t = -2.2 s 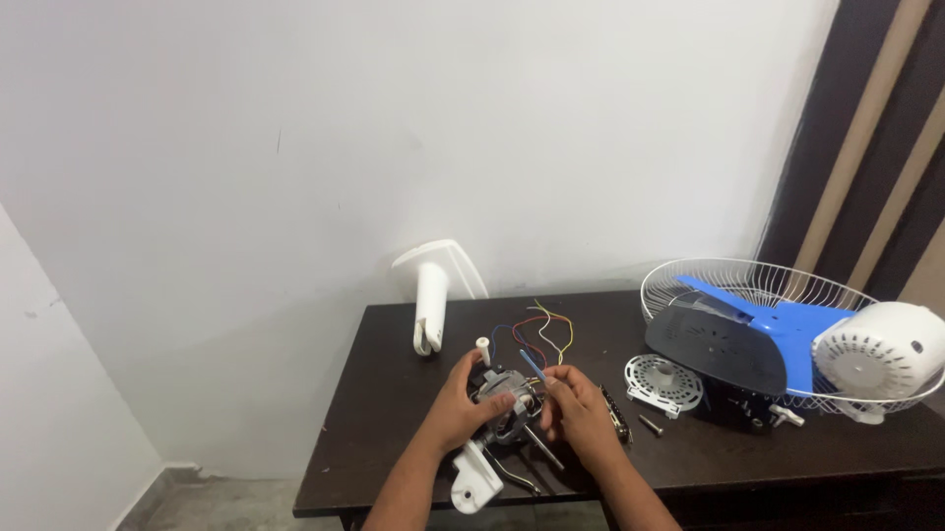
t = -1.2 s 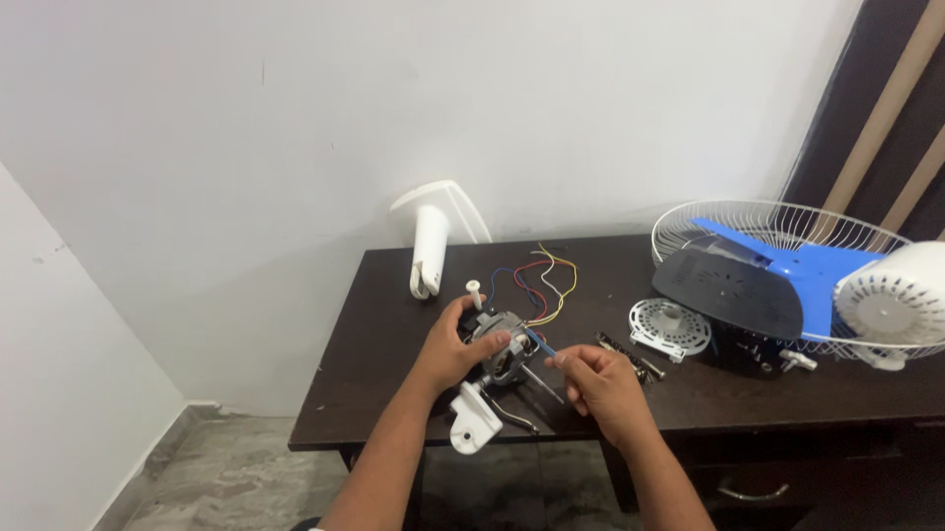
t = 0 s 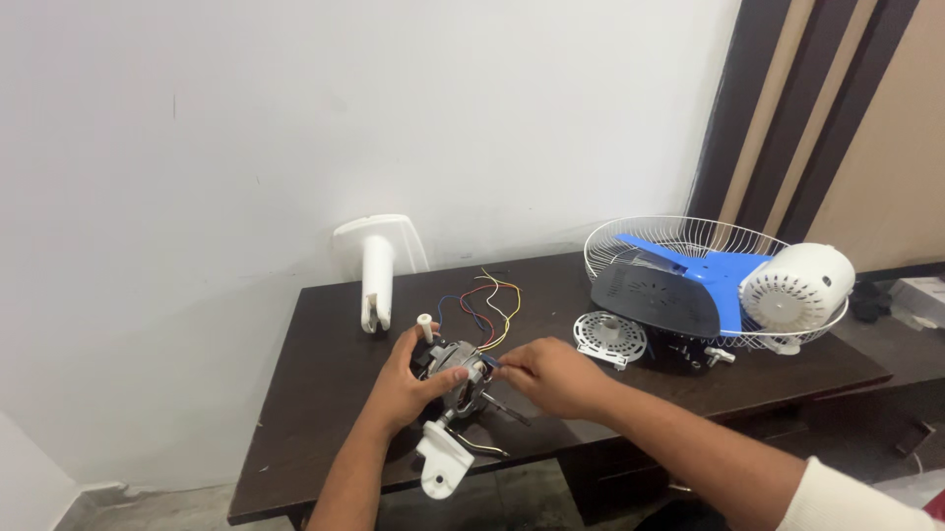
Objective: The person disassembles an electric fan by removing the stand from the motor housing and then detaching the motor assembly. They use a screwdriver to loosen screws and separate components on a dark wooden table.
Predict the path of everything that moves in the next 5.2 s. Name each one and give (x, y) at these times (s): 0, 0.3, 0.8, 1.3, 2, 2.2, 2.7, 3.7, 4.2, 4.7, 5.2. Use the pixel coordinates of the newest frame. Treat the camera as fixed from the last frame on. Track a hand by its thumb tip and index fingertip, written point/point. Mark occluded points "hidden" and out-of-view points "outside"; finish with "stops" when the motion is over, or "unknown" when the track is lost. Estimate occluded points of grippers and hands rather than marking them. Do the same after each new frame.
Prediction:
small blue screwdriver: (493, 363) (496, 362) (501, 360) (493, 368) (503, 361) (498, 358) hidden hidden (502, 336) stops
right hand: (504, 377)/(500, 375) (518, 374)/(504, 353) (515, 360)/(505, 361) (494, 379)/(490, 375) (511, 354)/(506, 362) (509, 362)/(509, 365) (511, 359)/(503, 359) (517, 366)/(491, 349) (489, 354)/(488, 358) (483, 347)/(486, 346) (492, 351)/(488, 350)

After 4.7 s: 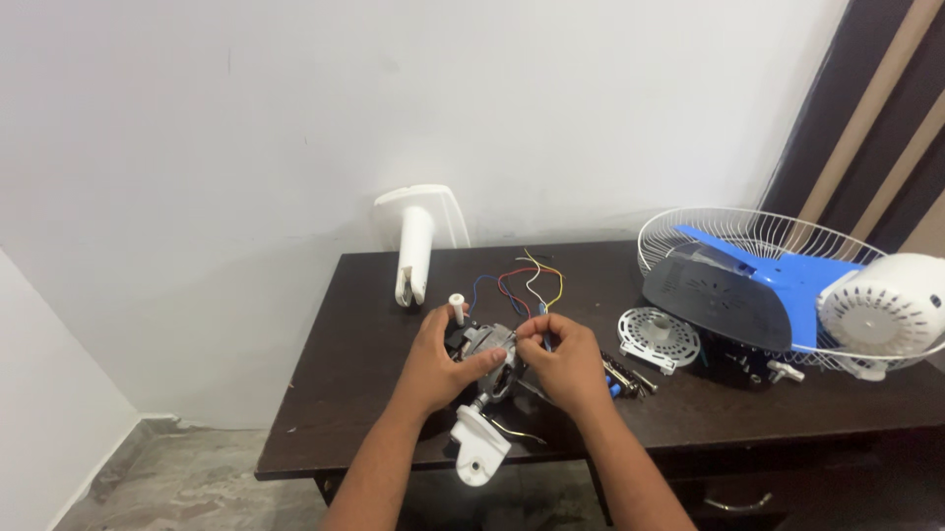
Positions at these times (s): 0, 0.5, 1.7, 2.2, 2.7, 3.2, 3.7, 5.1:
right hand: (520, 338)/(523, 337) (530, 343)/(525, 342) (541, 347)/(524, 335) (546, 348)/(524, 340) stops

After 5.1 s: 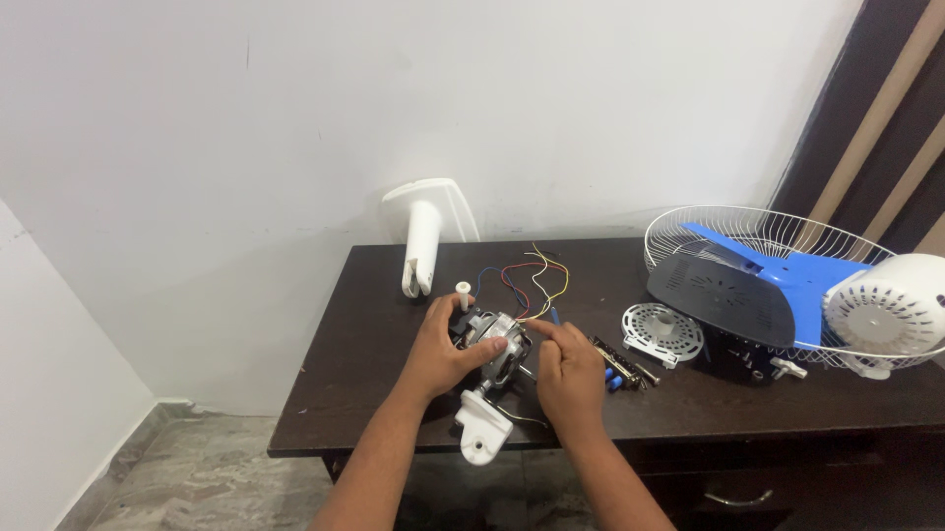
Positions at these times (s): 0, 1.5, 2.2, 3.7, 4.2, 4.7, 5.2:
right hand: (551, 341)/(530, 323) (528, 332)/(528, 329) stops

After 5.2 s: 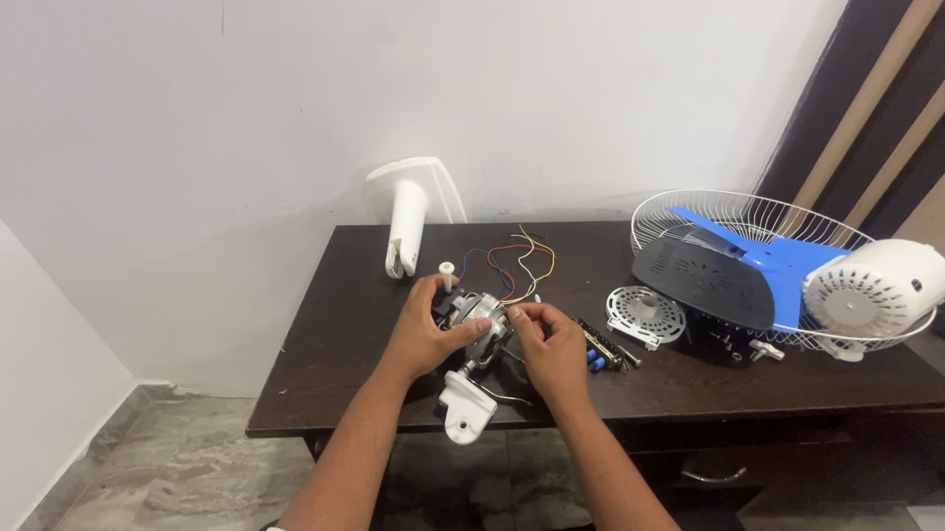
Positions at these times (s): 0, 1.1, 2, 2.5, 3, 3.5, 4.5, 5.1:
switch block with blue buttons: (598, 350) (598, 350) (598, 350) (598, 350) (589, 339) (579, 336) (592, 345) (589, 342)
right hand: (513, 313)/(513, 313) (511, 315)/(513, 315) (512, 314)/(512, 318) (612, 351)/(628, 340) (590, 342)/(613, 353) (564, 347)/(603, 352) (611, 345)/(618, 346) (600, 351)/(609, 342)

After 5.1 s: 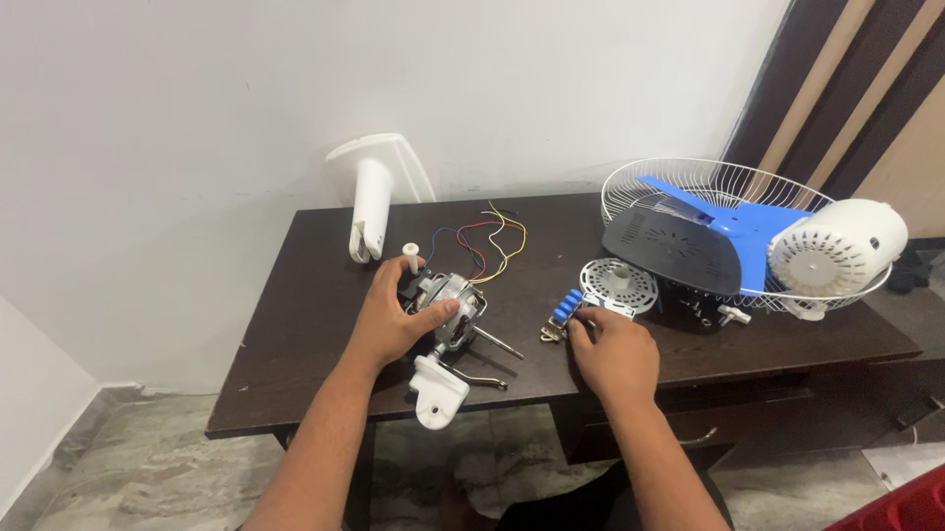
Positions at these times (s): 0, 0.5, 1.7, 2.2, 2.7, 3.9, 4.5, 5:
small blue screwdriver: hidden hidden (699, 325) hidden hidden hidden (537, 294) (502, 281)
right hand: (572, 325)/(580, 315) (570, 323)/(579, 322) (673, 340)/(677, 334) (636, 357)/(653, 331) (638, 348)/(660, 317) (629, 370)/(655, 338) (509, 315)/(510, 319) (476, 297)/(476, 312)

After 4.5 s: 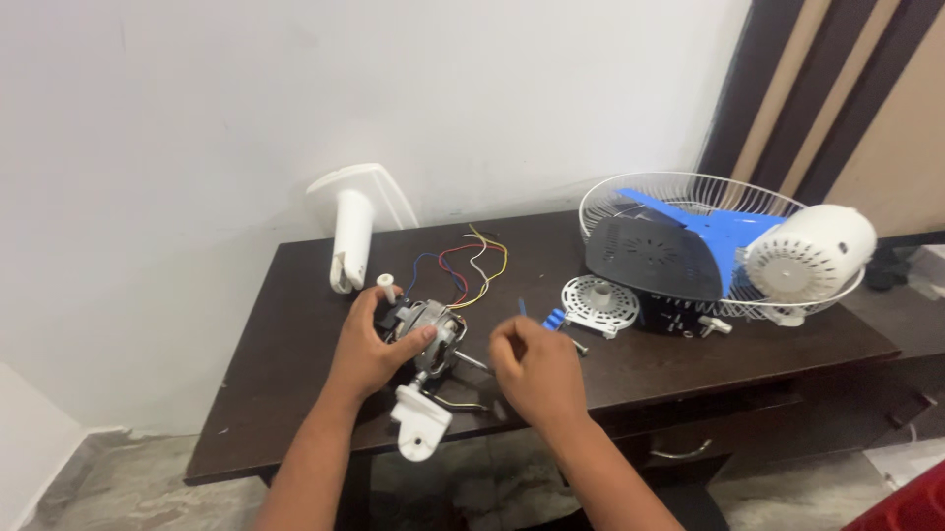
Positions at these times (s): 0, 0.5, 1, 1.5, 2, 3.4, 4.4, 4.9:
small blue screwdriver: (523, 311) (489, 300) (497, 292) stops
left hand: (429, 333)/(395, 293) (435, 339)/(397, 295) (436, 335)/(395, 294) (437, 333)/(394, 293) (438, 335)/(395, 294) (418, 317)/(392, 297) (417, 316)/(391, 295) (396, 301)/(397, 292)
right hand: (496, 334)/(498, 337) (465, 317)/(466, 332) (458, 318)/(463, 320) (467, 317)/(469, 318) stops

